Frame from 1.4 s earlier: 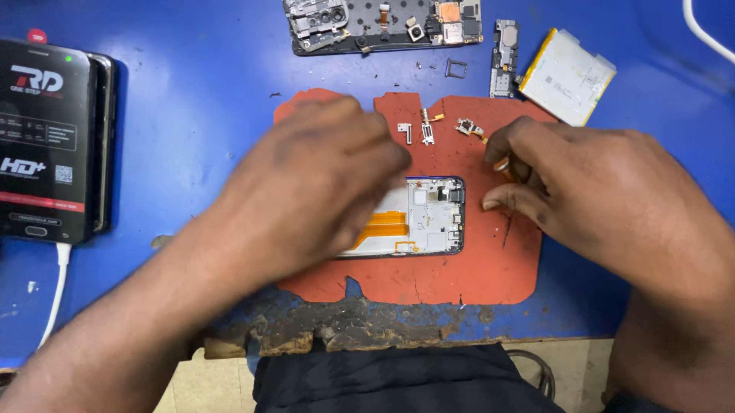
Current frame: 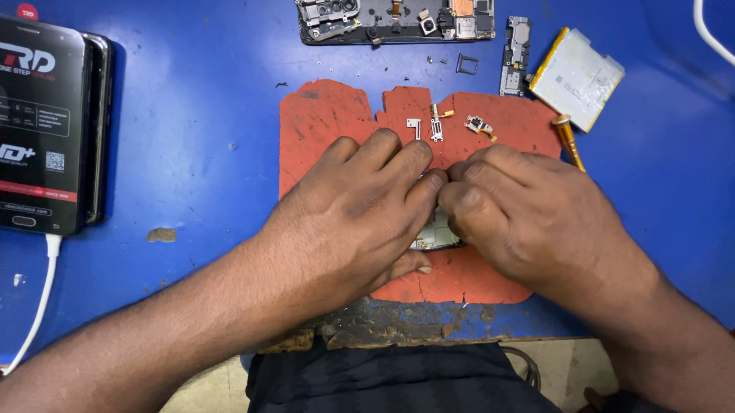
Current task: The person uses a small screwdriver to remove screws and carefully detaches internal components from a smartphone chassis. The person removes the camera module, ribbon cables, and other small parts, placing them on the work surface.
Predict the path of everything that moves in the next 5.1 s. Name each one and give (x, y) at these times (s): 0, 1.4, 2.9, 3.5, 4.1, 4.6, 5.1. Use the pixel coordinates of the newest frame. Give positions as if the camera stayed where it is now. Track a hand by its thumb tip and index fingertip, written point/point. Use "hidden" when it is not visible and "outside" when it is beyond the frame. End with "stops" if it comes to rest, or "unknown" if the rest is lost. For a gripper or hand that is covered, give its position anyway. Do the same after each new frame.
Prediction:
smartphone chassis with orange ribbon cable: (423, 229) (419, 231) (432, 203) stops
small black module with flex connector: hidden hidden (446, 184) (459, 178) (472, 175) (476, 170) (497, 143)
left hand: (412, 274)/(425, 180) (418, 269)/(430, 171) (426, 252)/(430, 159) stops
right hand: (455, 210)/(458, 198) (453, 211)/(450, 199) (450, 188)/(452, 154) (479, 172)/(462, 154) (494, 174)/(478, 149) (502, 171)/(489, 158) (524, 124)/(512, 121)

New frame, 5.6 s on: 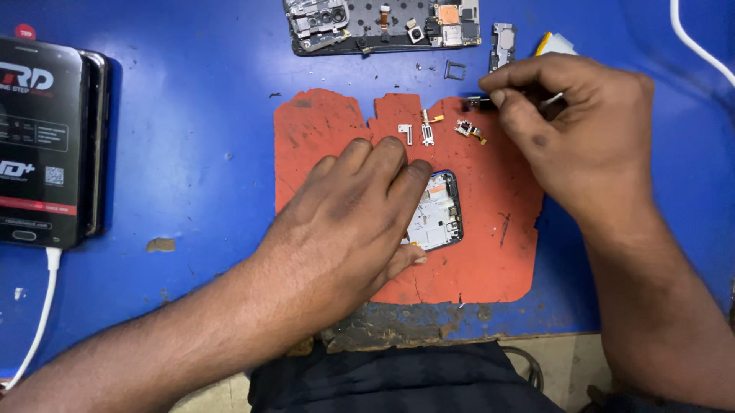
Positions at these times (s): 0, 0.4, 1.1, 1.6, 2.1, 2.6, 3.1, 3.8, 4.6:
left hand: (415, 263)/(416, 178) (414, 263)/(421, 179) (415, 263)/(421, 171) (412, 261)/(418, 170) (411, 264)/(412, 181) (409, 261)/(411, 182) (409, 261)/(409, 185) (400, 266)/(395, 192) (406, 279)/(414, 174)
right hand: (506, 90)/(492, 75) (514, 104)/(494, 91) (464, 209)/(459, 186) (446, 211)/(456, 195) (446, 216)/(460, 197) (451, 219)/(455, 190) (445, 208)/(461, 185) (504, 154)/(503, 135) (506, 156)/(503, 141)

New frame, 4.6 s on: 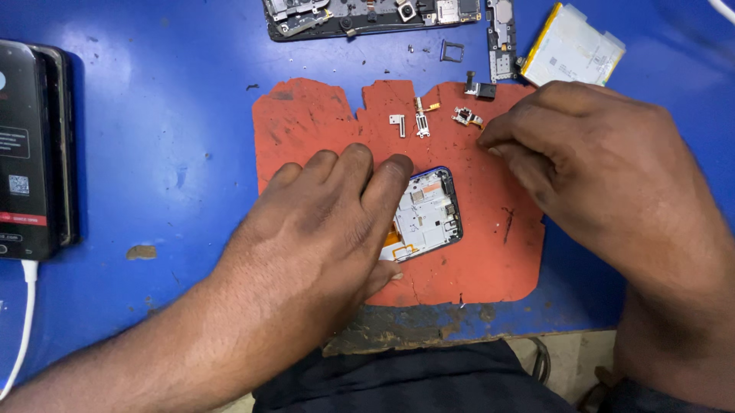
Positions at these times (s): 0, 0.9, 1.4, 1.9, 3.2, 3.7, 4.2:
smartphone chassis with orange ribbon cable: (404, 223) (412, 224) (421, 195) (410, 184) (393, 129) (398, 131) (401, 133)
left hand: (392, 284)/(395, 172) (404, 220)/(400, 176) (398, 200)/(394, 127) (390, 188)/(363, 11) (318, 202)/outside (329, 185)/outside (342, 174)/(334, 14)
right hand: (498, 148)/(494, 131) (523, 104)/(522, 85) (503, 138)/(481, 81) (491, 147)/(483, 45) (495, 154)/(479, 90) stops

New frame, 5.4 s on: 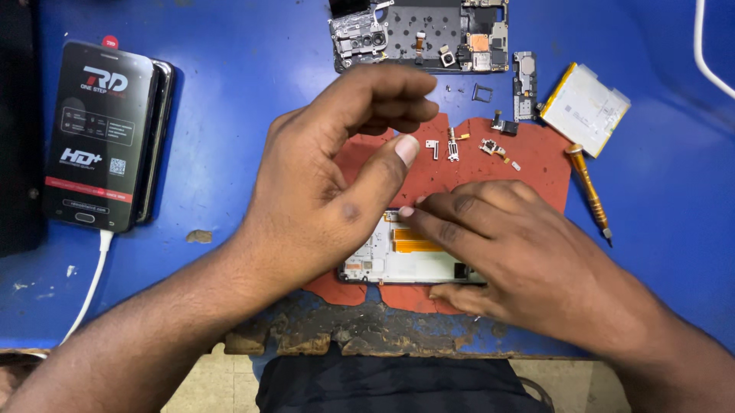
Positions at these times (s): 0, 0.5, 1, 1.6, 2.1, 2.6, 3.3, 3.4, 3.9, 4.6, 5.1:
smartphone chassis with orange ribbon cable: (419, 247) (432, 233) (434, 235) (432, 239) (434, 236) (423, 236) stops
left hand: (408, 143)/(427, 81) (431, 262)/(439, 199) (424, 287)/(432, 200) (423, 290)/(428, 200) (419, 287)/(432, 198) (409, 282)/(427, 193) (388, 283)/(408, 199) (385, 287)/(405, 199) (382, 283)/(399, 201) (405, 281)/(403, 200) (404, 281)/(410, 201)
right hand: (445, 307)/(409, 220) (560, 162)/(554, 154) (488, 231)/(490, 212) (478, 232)/(488, 210) (511, 236)/(507, 214) (516, 230)/(514, 205) (509, 238)/(504, 220) (511, 218)/(507, 198) (507, 232)/(496, 208) (516, 210)/(515, 194) (496, 229)/(502, 207)

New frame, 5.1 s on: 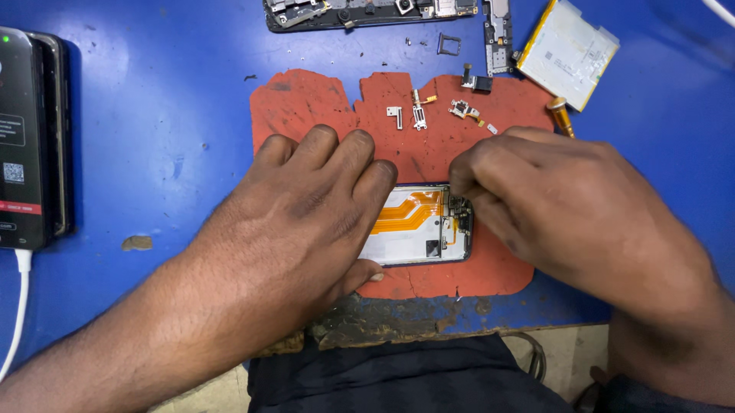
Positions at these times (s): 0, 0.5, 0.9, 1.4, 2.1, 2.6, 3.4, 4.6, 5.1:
left hand: (369, 276)/(367, 186) (369, 278)/(367, 185) (369, 276)/(367, 186) (369, 273)/(367, 186) (321, 144)/(345, 122) (267, 109)/(302, 89) (300, 124)/(317, 103) (304, 129)/(331, 111) (306, 128)/(333, 114)
right hand: (469, 208)/(475, 184) (465, 216)/(480, 198) (466, 216)/(478, 202) (504, 176)/(517, 173) (409, 286)/(392, 200) (412, 272)/(419, 169) (419, 256)/(421, 204) (408, 257)/(405, 208) (406, 252)/(409, 215)

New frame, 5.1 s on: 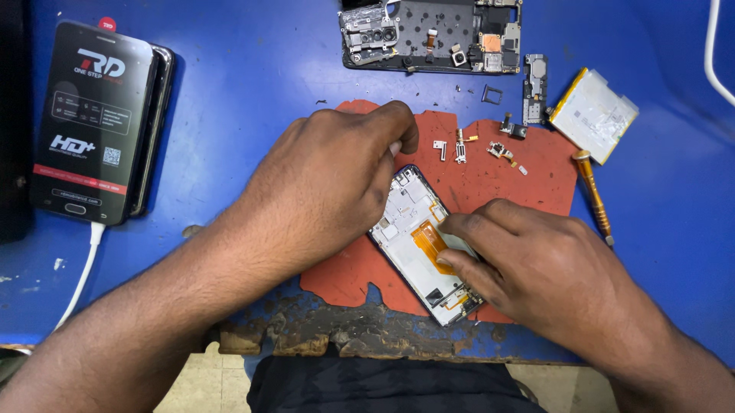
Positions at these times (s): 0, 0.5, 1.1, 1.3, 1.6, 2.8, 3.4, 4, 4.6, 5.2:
smartphone chassis with orange ribbon cable: (427, 244) (429, 244) (437, 229) (444, 226) (448, 227) (404, 171) (403, 214) (372, 228) (373, 224) (387, 217)
right hand: (446, 267)/(451, 235) (457, 255)/(451, 229) (482, 230)/(457, 202) (486, 233)/(458, 205) (483, 235)/(456, 205) (437, 233)/(432, 205) (416, 254)/(430, 188) (385, 278)/(384, 199) (375, 276)/(389, 189) (379, 271)/(403, 153)

